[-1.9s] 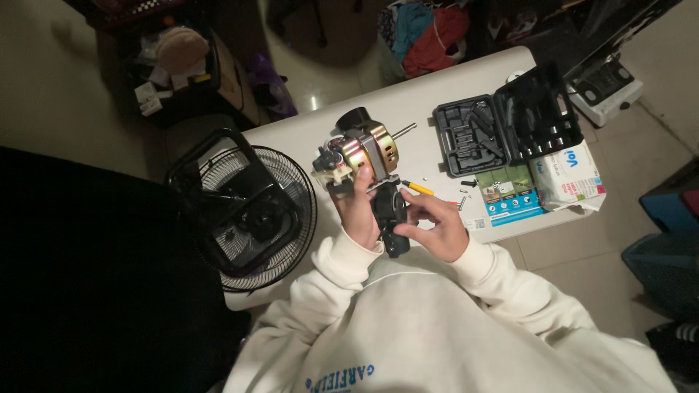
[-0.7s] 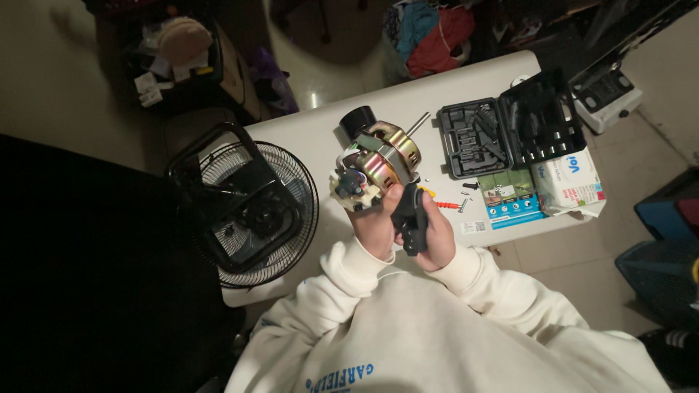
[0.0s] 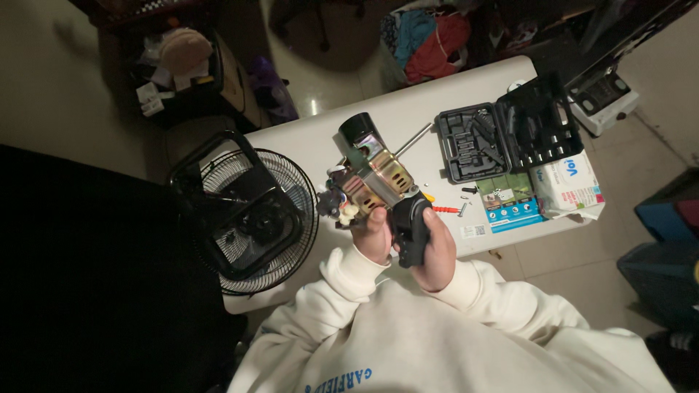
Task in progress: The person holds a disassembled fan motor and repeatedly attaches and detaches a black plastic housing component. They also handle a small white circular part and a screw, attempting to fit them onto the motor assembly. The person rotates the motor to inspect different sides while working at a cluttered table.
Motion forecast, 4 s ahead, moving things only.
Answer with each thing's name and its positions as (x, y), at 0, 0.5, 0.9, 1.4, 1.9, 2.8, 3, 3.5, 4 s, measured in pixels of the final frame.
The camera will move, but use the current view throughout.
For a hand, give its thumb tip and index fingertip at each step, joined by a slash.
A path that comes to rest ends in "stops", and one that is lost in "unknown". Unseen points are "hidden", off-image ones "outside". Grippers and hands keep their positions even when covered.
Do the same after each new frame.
metal fan motor: (371, 183) (355, 168) (359, 171) (362, 172) (361, 176) (365, 176) (374, 173) (383, 176) (373, 172)
black plastic neck housing: (412, 227) (405, 229) (406, 232) (411, 233) (416, 227) (418, 227) (415, 236) stops
left hand: (379, 213)/(372, 174) (341, 198)/(375, 160) (340, 199)/(375, 164) (340, 201)/(378, 166) (357, 210)/(382, 176) (370, 202)/(349, 165) (377, 202)/(362, 167) (385, 203)/(370, 170) (370, 198)/(359, 162)
right hand: (433, 211)/(405, 211) (395, 250)/(400, 202) (390, 253)/(401, 207) (395, 257)/(406, 202) (405, 239)/(408, 204) (419, 219)/(399, 220) (414, 249)/(397, 231) (421, 258)/(397, 238) (420, 262)/(411, 229)

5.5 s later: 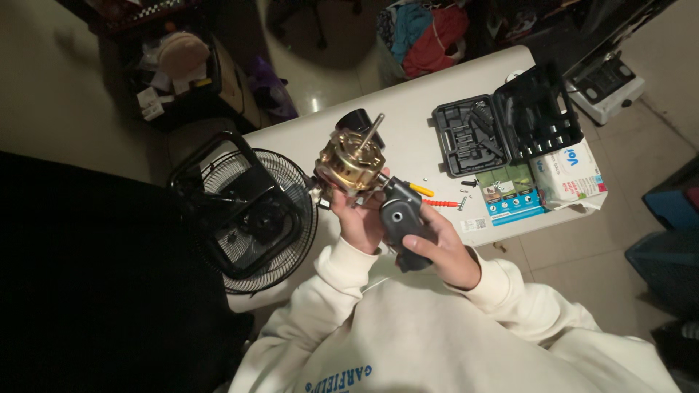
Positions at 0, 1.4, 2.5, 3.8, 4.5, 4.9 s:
metal fan motor: (351, 162) (421, 162) (330, 163) (327, 179) (343, 178) (361, 162)
black plastic neck housing: (404, 228) (421, 223) (360, 213) (365, 227) (388, 226) (399, 222)
left hand: (334, 187)/(379, 169) (358, 171)/(366, 159) (290, 158)/(325, 140) (288, 178)/(323, 159) (302, 175)/(342, 149) (313, 164)/(360, 145)
right hand: (409, 240)/(400, 205) (425, 235)/(393, 210) (459, 195)/(451, 195) (395, 208)/(393, 198) (399, 207)/(399, 210) (417, 211)/(417, 209)

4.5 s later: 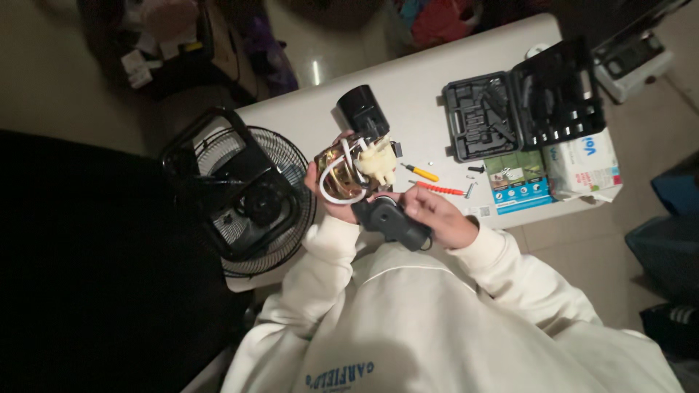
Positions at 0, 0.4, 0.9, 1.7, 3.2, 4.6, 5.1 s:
metal fan motor: (352, 169) (372, 154) (356, 162) (327, 190) (312, 222) (314, 237) (332, 248)
black plastic neck housing: (398, 223) (409, 218) (429, 204) (406, 231) (404, 232) (405, 242) (417, 242)
left hand: (308, 165)/(351, 137) (320, 154)/(371, 134) (333, 177)/(376, 152) (341, 187)/(365, 174) (291, 226)/(329, 193) (279, 263)/(338, 216) (306, 240)/(356, 211)
right hand: (410, 203)/(409, 206) (429, 207)/(429, 205) (449, 203)/(456, 199) (430, 242)/(441, 239) (450, 221)/(433, 225) (416, 278)/(416, 231) (422, 277)/(420, 232)

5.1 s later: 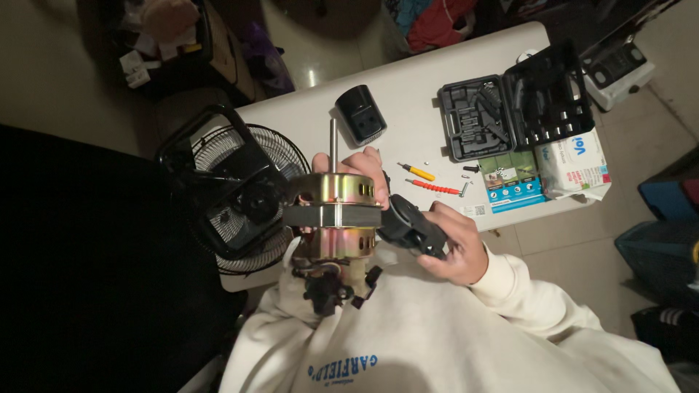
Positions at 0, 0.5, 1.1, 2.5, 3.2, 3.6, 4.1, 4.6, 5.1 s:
metal fan motor: (333, 222) (335, 187) (366, 135) (345, 160) (367, 128) (405, 136) (431, 165) (477, 166) (502, 161)
black plastic neck housing: (414, 228) (409, 225) (413, 214) (422, 209) (394, 220) (391, 220) (379, 231) (394, 221) (408, 216)
left hand: (309, 213)/(357, 186) (304, 202)/(368, 160) (394, 167)/(396, 138) (380, 188)/(355, 168) (383, 186)/(397, 147) (398, 186)/(427, 179) (409, 204)/(427, 219) (378, 199)/(412, 198) (406, 248)/(419, 194)
right hand: (419, 262)/(417, 219) (428, 262)/(408, 234) (427, 241)/(401, 226) (424, 238)/(412, 214) (432, 213)/(420, 193) (431, 183)/(427, 150) (448, 195)/(419, 142) (495, 197)/(474, 139) (523, 189)/(498, 136)

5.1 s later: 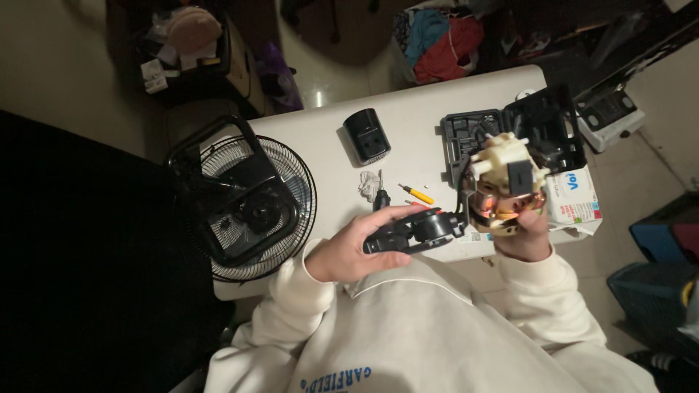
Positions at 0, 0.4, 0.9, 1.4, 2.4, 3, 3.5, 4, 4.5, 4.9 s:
metal fan motor: (503, 187) (528, 196) (531, 218) (523, 195) (501, 184) (464, 170) (480, 165) (498, 175) (492, 180) (482, 178)
black plastic neck housing: (411, 233) (418, 238) (424, 233) (423, 219) (421, 227) (418, 225) (431, 229) (432, 239) (430, 235) (425, 234)
left hand: (407, 264)/(422, 212) (412, 267)/(420, 215) (406, 236)/(422, 208) (422, 243)/(402, 208) (414, 234)/(426, 225) (422, 237)/(425, 215) (436, 255)/(427, 232) (435, 264)/(430, 245) (434, 260)/(424, 236) (430, 256)/(425, 235)
right hand: (523, 215)/(501, 163) (535, 236)/(526, 163) (517, 257)/(553, 175) (510, 232)/(534, 180) (499, 226)/(518, 149) (612, 224)/(591, 192) (442, 202)/(442, 189) (457, 242)/(462, 189) (445, 236)/(448, 186) (438, 232)/(441, 194)

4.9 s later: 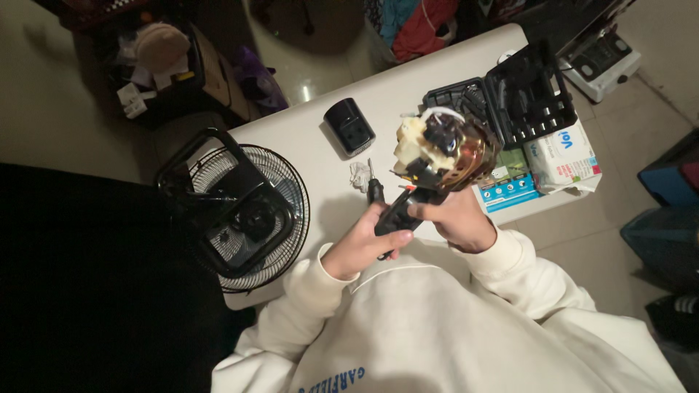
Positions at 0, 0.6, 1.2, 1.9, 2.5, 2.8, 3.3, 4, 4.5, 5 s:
metal fan motor: (448, 151) (457, 166) (447, 149) (440, 154) (431, 151) (431, 147) (428, 163) (518, 121) (507, 120) (532, 141)
black plastic neck housing: (401, 216) (403, 218) (404, 219) (403, 221) (400, 218) (400, 217) (402, 225) (361, 216) (351, 213) (352, 216)
left hand: (408, 237)/(403, 216) (406, 244)/(403, 215) (407, 240)/(411, 222) (407, 240)/(405, 220) (406, 234)/(403, 218) (409, 232)/(403, 221) (410, 244)/(406, 216) (375, 239)/(359, 211) (367, 229)/(347, 212) (368, 233)/(352, 213)
right hand: (412, 211)/(410, 174) (416, 221)/(414, 185) (416, 197)/(418, 166) (402, 183)/(407, 150) (400, 180)/(401, 153) (399, 176)/(400, 147) (405, 180)/(411, 140) (461, 161)/(461, 149) (457, 154)/(462, 142) (468, 159)/(473, 155)

